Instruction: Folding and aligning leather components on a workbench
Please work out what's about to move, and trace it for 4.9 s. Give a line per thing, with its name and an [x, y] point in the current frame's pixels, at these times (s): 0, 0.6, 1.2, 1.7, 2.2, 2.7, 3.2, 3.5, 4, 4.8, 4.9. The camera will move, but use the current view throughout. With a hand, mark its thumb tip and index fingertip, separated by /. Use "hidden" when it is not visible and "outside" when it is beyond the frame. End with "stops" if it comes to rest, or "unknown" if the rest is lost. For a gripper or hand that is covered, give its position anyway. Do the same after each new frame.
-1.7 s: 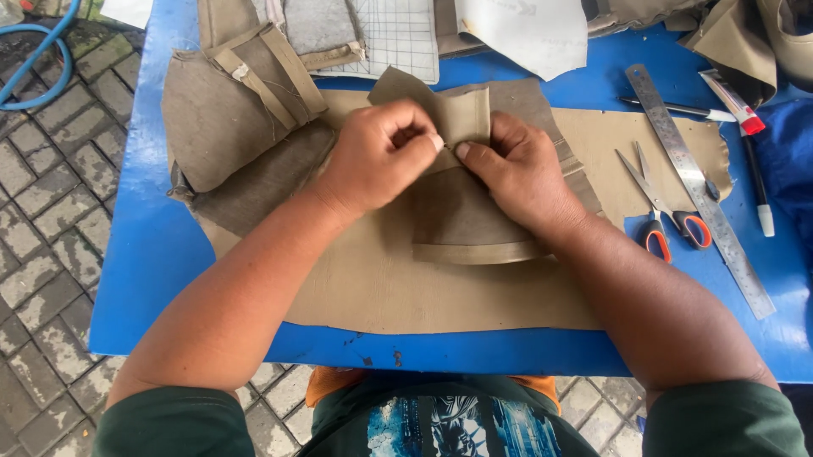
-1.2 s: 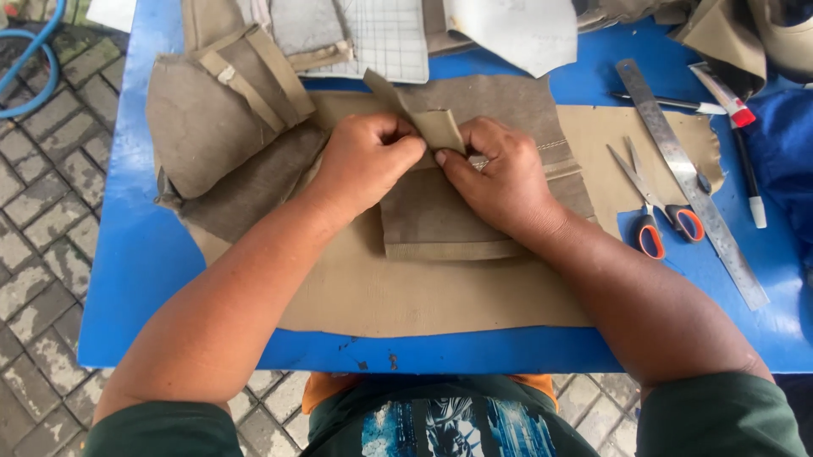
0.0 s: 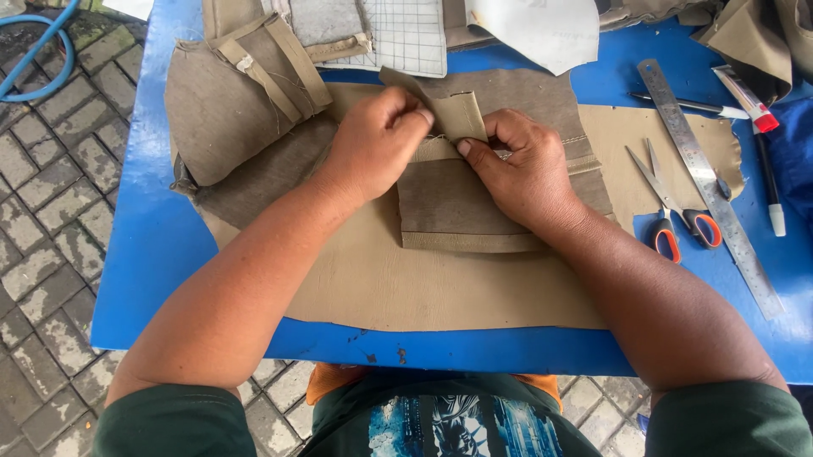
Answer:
taupe stitched leather panel with tan hem: [476, 171] [476, 168] [483, 173] [485, 173] [488, 181] [513, 69] [459, 84] [455, 76] [454, 76] [439, 99] [441, 96]
left hand: [423, 114]/[412, 134] [407, 108]/[391, 131] [437, 150]/[450, 136] [439, 154]/[449, 137] [457, 144]/[399, 157] [441, 113]/[454, 110] [439, 97]/[425, 131] [481, 222]/[479, 178] [457, 119]/[432, 138] [457, 164]/[445, 163] [460, 161]/[444, 163]
right hand: [467, 143]/[480, 148] [467, 143]/[480, 147] [480, 122]/[477, 138] [475, 116]/[470, 114] [467, 139]/[489, 114] [508, 118]/[503, 104] [482, 130]/[473, 99] [512, 119]/[506, 86] [499, 131]/[492, 78] [476, 148]/[486, 135] [477, 154]/[477, 145]

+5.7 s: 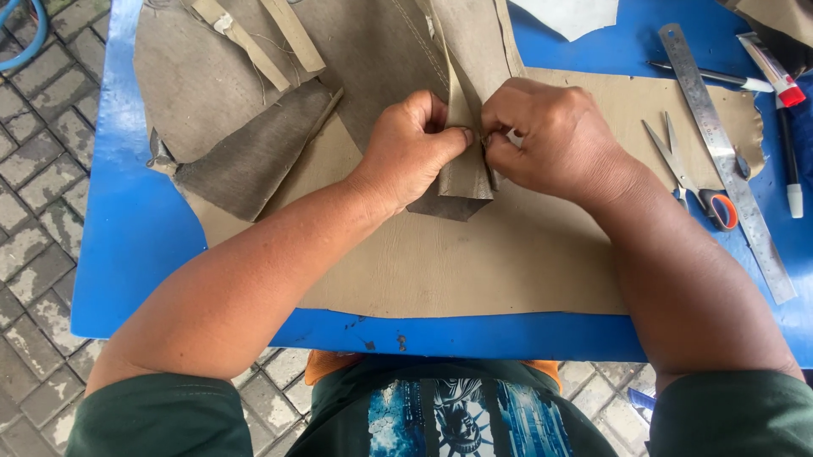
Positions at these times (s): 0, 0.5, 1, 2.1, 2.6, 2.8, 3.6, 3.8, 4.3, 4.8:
left hand: [469, 134]/[448, 138] [465, 132]/[453, 130] [466, 149]/[474, 101] [464, 146]/[474, 103] [461, 148]/[474, 101] [472, 144]/[476, 106] [457, 146]/[473, 101] [459, 145]/[473, 101] [465, 142]/[473, 104] [462, 142]/[475, 109]
right hand: [506, 137]/[493, 132] [496, 129]/[481, 135] [523, 108]/[514, 104] [524, 119]/[503, 117] [512, 91]/[507, 86] [510, 109]/[500, 113] [521, 132]/[511, 134] [527, 123]/[514, 128] [511, 132]/[515, 130] [503, 132]/[514, 118]

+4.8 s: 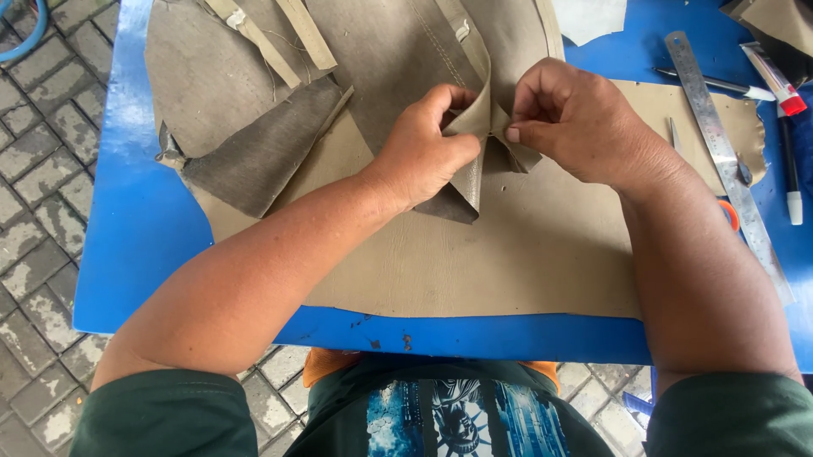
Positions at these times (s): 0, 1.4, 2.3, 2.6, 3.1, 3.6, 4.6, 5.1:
left hand: [471, 143]/[483, 110] [441, 127]/[461, 69] [465, 101]/[458, 107] [481, 133]/[472, 124] [477, 128]/[470, 121] [471, 96]/[467, 109] [467, 123]/[464, 64] [448, 106]/[425, 115]
right hand: [510, 133]/[522, 120] [509, 121]/[516, 102] [501, 131]/[498, 75] [500, 134]/[500, 65] [496, 132]/[494, 74] [506, 118]/[505, 69] [483, 133]/[486, 130] [498, 126]/[478, 129]

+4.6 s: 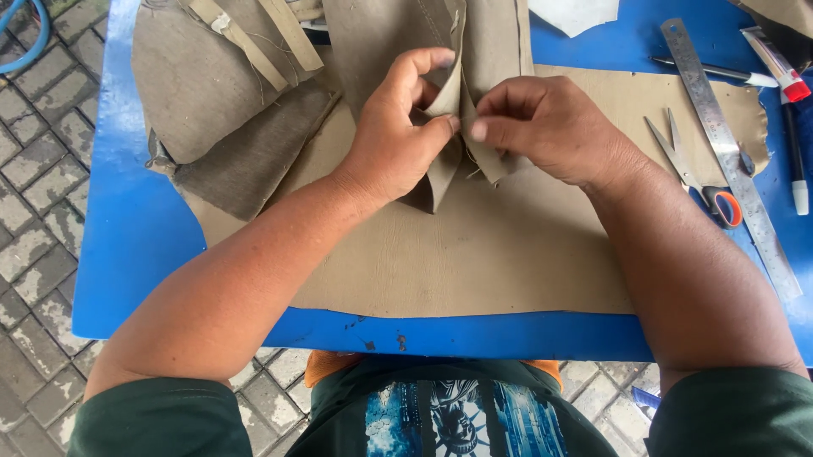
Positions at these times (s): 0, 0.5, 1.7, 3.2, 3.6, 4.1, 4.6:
taupe stitched leather panel with tan hem: [445, 70] [439, 77] [467, 73] [528, 153] [509, 150] [502, 179] [521, 183]
left hand: [455, 120]/[450, 60] [436, 103]/[412, 113] [401, 59]/[430, 71] [384, 121]/[450, 128] [439, 104]/[438, 82] [450, 105]/[446, 121] [469, 138]/[447, 148]
right hand: [472, 129]/[475, 126] [486, 122]/[467, 125] [539, 106]/[526, 79] outside/[507, 36] [541, 91]/[535, 25] [476, 120]/[474, 116] [500, 130]/[499, 132]

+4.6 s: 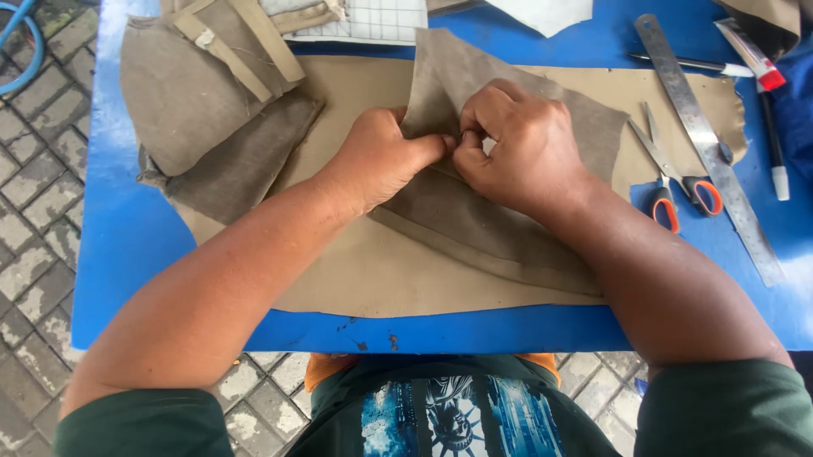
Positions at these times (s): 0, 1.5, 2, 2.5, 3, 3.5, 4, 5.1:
taupe stitched leather panel with tan hem: [502, 184] [478, 161] [477, 167] [486, 170] [484, 169] [486, 165] [482, 168] [479, 163]
left hand: [449, 143]/[429, 153] [427, 151]/[418, 159] [429, 157]/[420, 169] [434, 166]/[399, 181] [432, 164]/[416, 179] [429, 158]/[418, 165] [432, 157]/[427, 166] [426, 150]/[417, 161]
right hand: [479, 134]/[478, 135] [478, 202]/[469, 204] [452, 136]/[443, 142] [468, 148]/[458, 147] [447, 146]/[452, 154] [460, 158]/[446, 128] [451, 142]/[447, 149] [505, 162]/[500, 164]

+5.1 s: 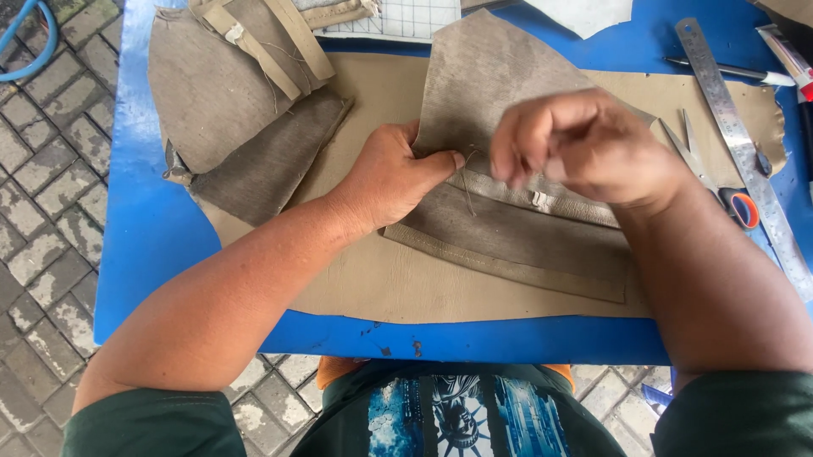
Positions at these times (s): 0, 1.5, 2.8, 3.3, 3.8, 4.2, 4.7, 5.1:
taupe stitched leather panel with tan hem: [514, 171] [510, 171] [513, 192] [518, 195] [514, 191] stops
left hand: [460, 156]/[450, 167] [453, 153]/[458, 158] [459, 144]/[450, 166] [454, 144]/[455, 161] stops
right hand: [549, 173]/[543, 175] [487, 148]/[480, 151] [487, 157]/[481, 160] [488, 152]/[481, 150] [498, 153]/[483, 140] [514, 127]/[496, 128] [510, 120]/[496, 131] [490, 137]/[470, 143]

